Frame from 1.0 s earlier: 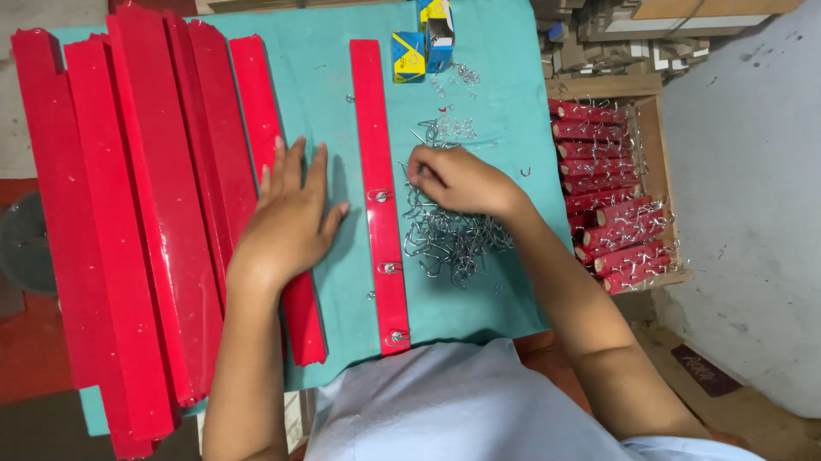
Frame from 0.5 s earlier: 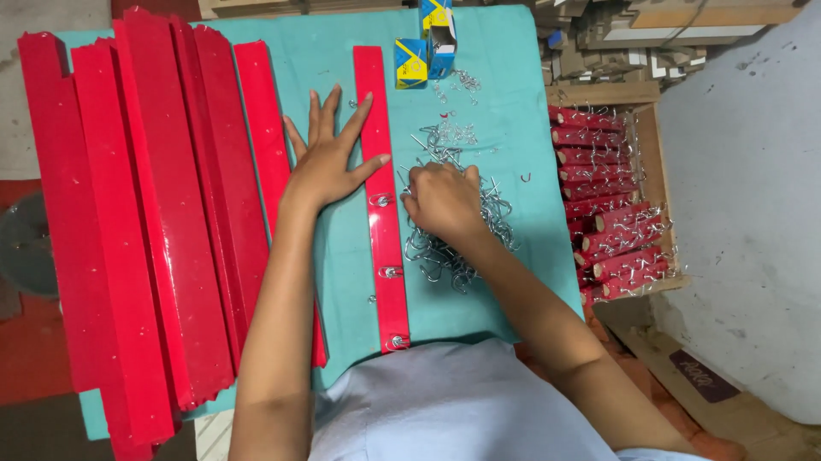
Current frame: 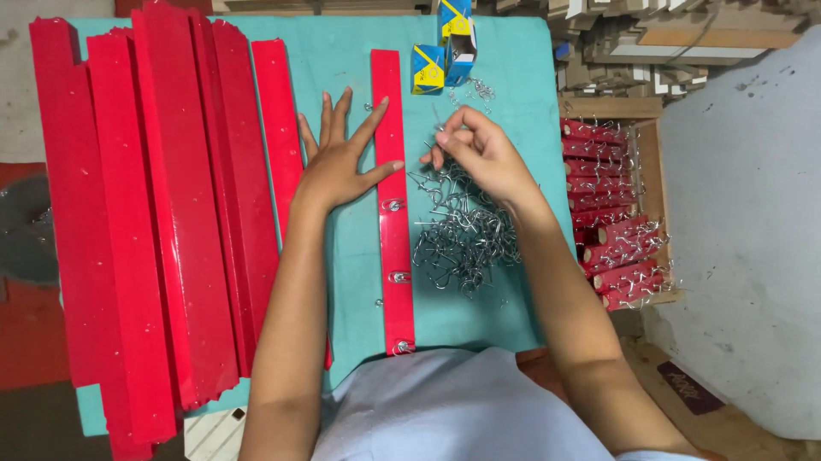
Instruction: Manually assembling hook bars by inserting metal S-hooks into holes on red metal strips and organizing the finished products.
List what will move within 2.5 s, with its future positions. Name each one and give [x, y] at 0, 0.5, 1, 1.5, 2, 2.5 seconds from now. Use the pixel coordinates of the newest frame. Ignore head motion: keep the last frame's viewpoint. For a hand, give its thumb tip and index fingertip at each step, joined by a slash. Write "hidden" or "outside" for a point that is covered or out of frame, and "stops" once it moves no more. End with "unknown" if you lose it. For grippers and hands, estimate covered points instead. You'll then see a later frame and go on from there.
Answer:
metal wire hook: [439, 125] [406, 127] [400, 124] [402, 116] [392, 121] [393, 120]
right hand: [433, 142]/[435, 141] [413, 126]/[410, 121] [413, 119]/[407, 121] [400, 129]/[406, 138] [391, 134]/[394, 140] [393, 139]/[395, 112]

